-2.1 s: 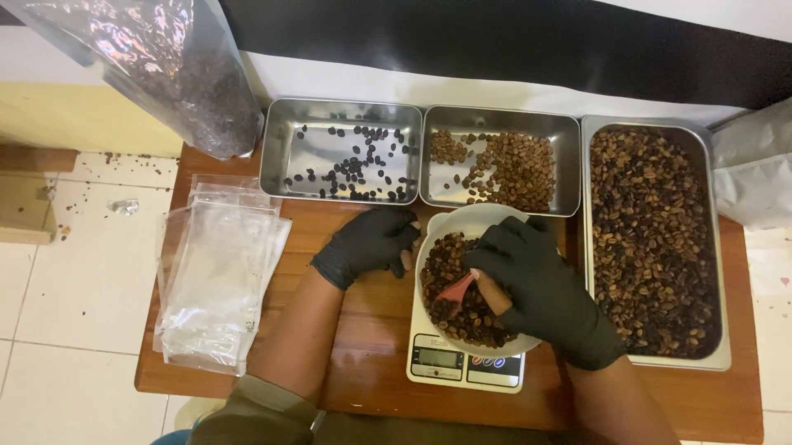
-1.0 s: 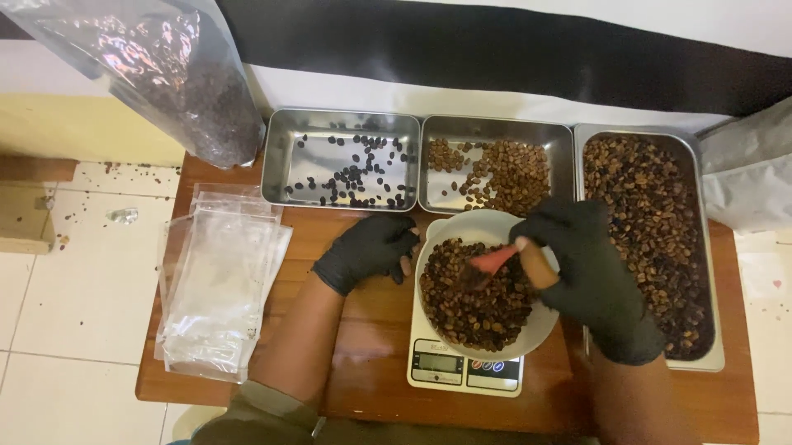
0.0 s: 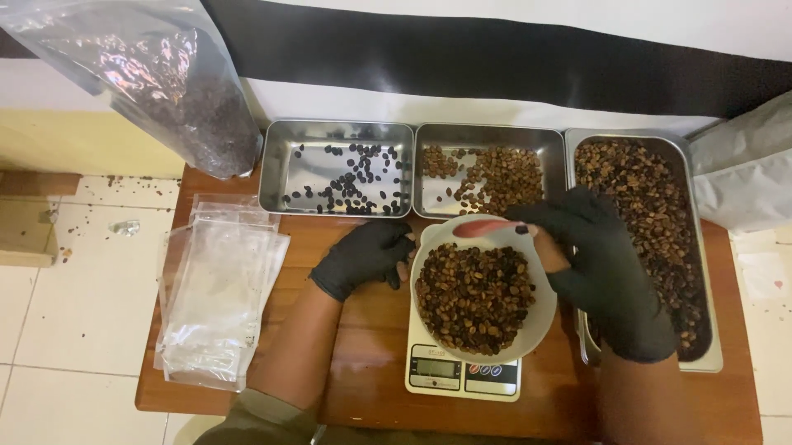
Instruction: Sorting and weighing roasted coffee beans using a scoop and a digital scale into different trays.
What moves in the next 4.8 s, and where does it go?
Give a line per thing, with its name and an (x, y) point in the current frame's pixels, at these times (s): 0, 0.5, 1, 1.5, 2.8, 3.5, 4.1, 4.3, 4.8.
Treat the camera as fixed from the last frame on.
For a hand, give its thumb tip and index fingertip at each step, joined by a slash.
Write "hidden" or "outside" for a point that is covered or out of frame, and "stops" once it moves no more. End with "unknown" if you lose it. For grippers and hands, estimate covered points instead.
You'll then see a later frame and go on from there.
small red scoop: (480, 227) (474, 238) (478, 244) (474, 252) (491, 248) (508, 219) (480, 237) (479, 243) (471, 251)
left hand: (412, 242)/(411, 259) (415, 237)/(417, 258) (420, 239)/(415, 259) (425, 255)/(413, 266) (419, 249)/(415, 262) (412, 243)/(407, 263) (416, 242)/(415, 260) (422, 254)/(414, 264) (418, 245)/(418, 259)
right hand: (538, 238)/(514, 209) (522, 246)/(502, 223) (516, 262)/(498, 235) (511, 278)/(495, 247) (524, 233)/(519, 226) (555, 212)/(551, 215) (519, 244)/(501, 221) (512, 244)/(502, 218) (501, 244)/(493, 231)

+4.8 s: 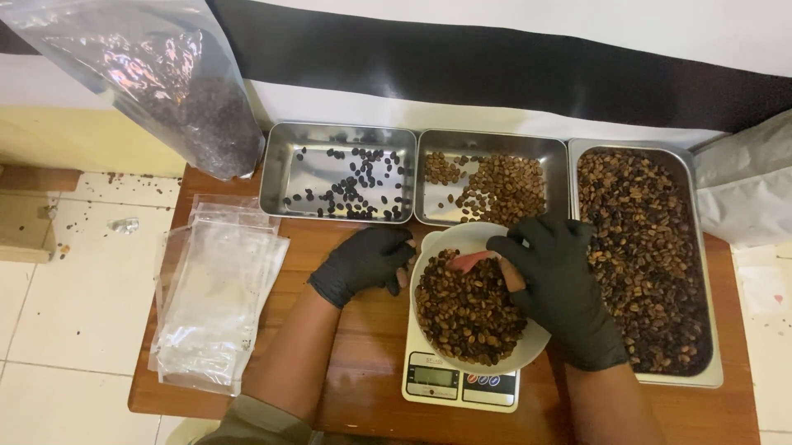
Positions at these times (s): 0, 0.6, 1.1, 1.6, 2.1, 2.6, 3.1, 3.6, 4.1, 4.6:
small red scoop: (470, 260) (470, 261) (465, 263) (464, 270) (467, 275) (470, 289) (473, 298) (488, 275) (555, 198) (508, 238)
left hand: (417, 252)/(416, 266) (419, 250)/(414, 269) (419, 247)/(415, 266) (416, 249)/(415, 266) (417, 256)/(415, 267) (419, 252)/(416, 266) (419, 281)/(409, 276) (419, 250)/(416, 265) (418, 245)/(407, 269) (415, 264)/(411, 269)
right hand: (502, 253)/(493, 241) (511, 252)/(486, 246) (507, 250)/(480, 245) (497, 258)/(482, 247) (501, 263)/(486, 254) (496, 270)/(486, 273) (495, 272)/(491, 279) (516, 251)/(514, 247) (593, 215)/(587, 217) (542, 233)/(543, 228)

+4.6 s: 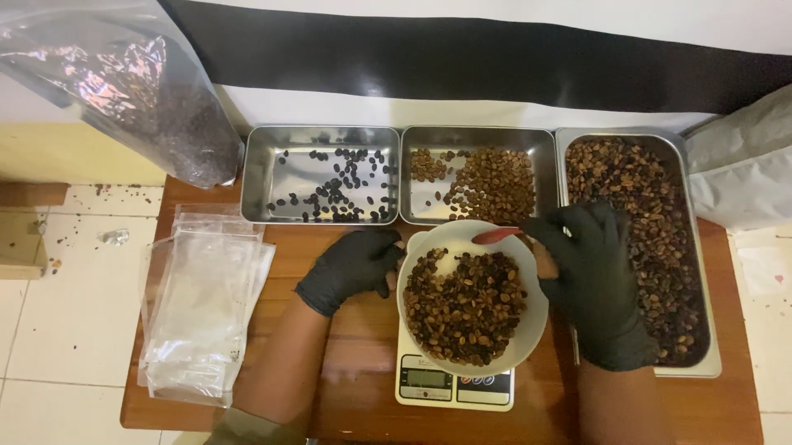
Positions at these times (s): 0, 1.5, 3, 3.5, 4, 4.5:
small red scoop: (495, 235) (515, 253) (470, 282) (461, 287) (472, 294) (470, 288)
left hand: (402, 265)/(399, 271) (398, 250)/(395, 271) (405, 256)/(402, 268) (403, 251)/(403, 269) (402, 254)/(399, 273) (405, 278)/(398, 276)
right hand: (529, 228)/(530, 223) (569, 283)/(532, 237) (501, 268)/(490, 253) (487, 275)/(486, 270) (488, 268)/(508, 270) (489, 269)/(500, 274)

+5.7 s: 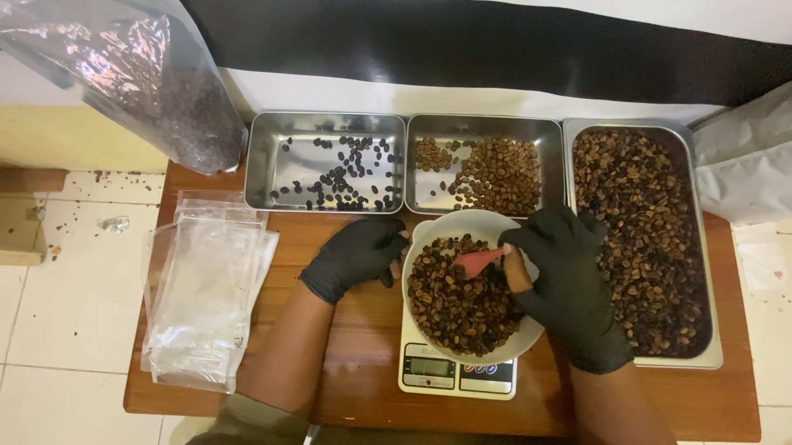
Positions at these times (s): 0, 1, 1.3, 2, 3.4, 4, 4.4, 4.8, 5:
small red scoop: (478, 261) (468, 277) (465, 278) (469, 275) (485, 253) (485, 253) (505, 241) (458, 171) (388, 143)
left hand: (414, 245)/(405, 263) (410, 244)/(405, 260) (411, 243)/(405, 259) (412, 255)/(404, 263) (477, 277)/(473, 257) (475, 292)/(473, 288) (416, 249)/(408, 248) (392, 253)/(380, 258) (391, 254)/(381, 252)
right hand: (496, 249)/(500, 230) (493, 262)/(492, 258) (491, 261)/(490, 259) (500, 244)/(497, 244) (515, 236)/(512, 235) (520, 234)/(509, 251) (547, 220)/(541, 237) (498, 155)/(497, 172) (417, 137)/(428, 149)

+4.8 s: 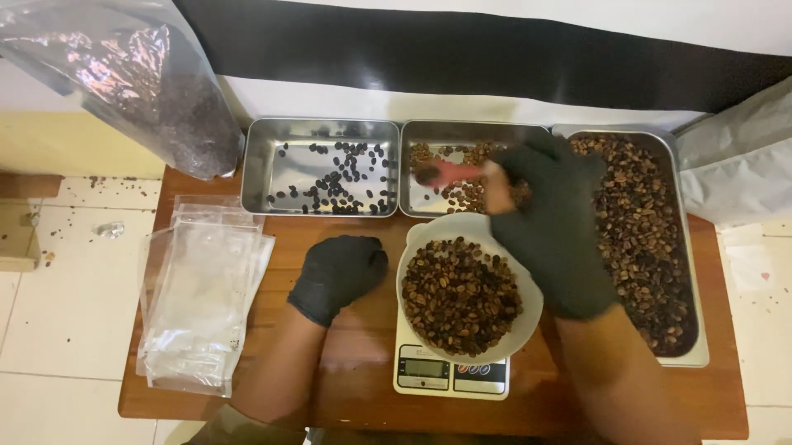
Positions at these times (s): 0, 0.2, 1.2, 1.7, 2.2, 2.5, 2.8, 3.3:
small red scoop: (448, 173) (380, 145) (472, 252) (466, 261) (458, 269) (453, 271) (450, 273) (451, 283)
left hand: (385, 254)/(374, 259) (385, 255)/(375, 254) (381, 253)/(366, 280) (383, 256)/(366, 280) (381, 265)/(366, 282) (381, 264)/(367, 282) (382, 261)/(369, 276) (374, 245)/(364, 274)
right hand: (485, 157)/(486, 174) (408, 140)/(419, 151) (518, 245)/(498, 235) (488, 261)/(486, 228) (481, 264)/(474, 241) (476, 263)/(470, 244) (467, 262)/(468, 248) (483, 290)/(466, 253)

